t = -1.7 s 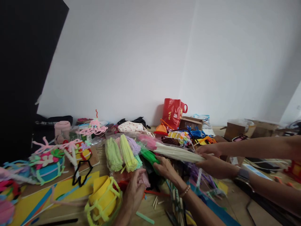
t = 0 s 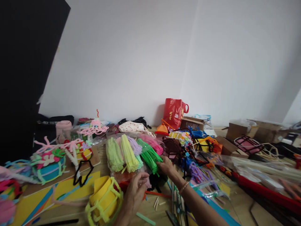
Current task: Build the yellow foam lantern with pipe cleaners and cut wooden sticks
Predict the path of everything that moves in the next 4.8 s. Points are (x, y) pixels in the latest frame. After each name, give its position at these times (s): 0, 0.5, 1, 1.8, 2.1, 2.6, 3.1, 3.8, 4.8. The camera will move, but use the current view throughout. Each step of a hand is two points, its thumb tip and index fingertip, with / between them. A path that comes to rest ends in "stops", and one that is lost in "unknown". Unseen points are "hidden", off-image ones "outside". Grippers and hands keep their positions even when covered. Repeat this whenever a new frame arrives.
dark green pipe cleaner bundle: (150, 156) (149, 156) (145, 152) stops
left hand: (145, 185)/(148, 177) (147, 190)/(150, 172) (147, 193)/(150, 173) (140, 195)/(145, 180) (139, 193)/(144, 179) (132, 196)/(138, 176) (131, 193)/(137, 175) (133, 191)/(138, 175) (133, 187)/(138, 190)
right hand: (154, 161)/(154, 159) (152, 165)/(152, 163) (151, 168)/(144, 154) (156, 155)/(156, 151) (162, 154)/(163, 151) (164, 152)/(166, 149) (162, 148)/(164, 146) (162, 155)/(162, 154) (168, 160)/(169, 158)

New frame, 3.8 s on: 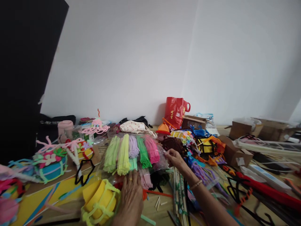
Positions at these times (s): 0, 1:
left hand: (135, 191)/(139, 175) (134, 187)/(139, 190)
right hand: (164, 154)/(163, 154) (170, 160)/(171, 157)

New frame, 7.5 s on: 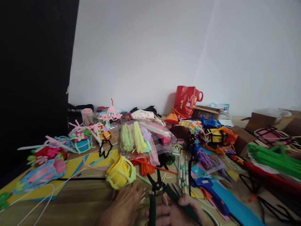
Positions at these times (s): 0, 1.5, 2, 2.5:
cut wooden stick pieces: (141, 200) hidden (144, 213) hidden
right hand: (180, 203)/(167, 206) (178, 194)/(164, 198) stops

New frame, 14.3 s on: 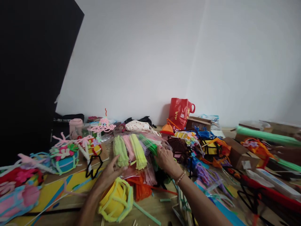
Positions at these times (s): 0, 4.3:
dark green pipe cleaner bundle: (150, 146) (157, 155)
left hand: (125, 166)/(120, 156) (119, 166)/(123, 163)
right hand: (157, 157)/(157, 148) (136, 158)/(138, 153)

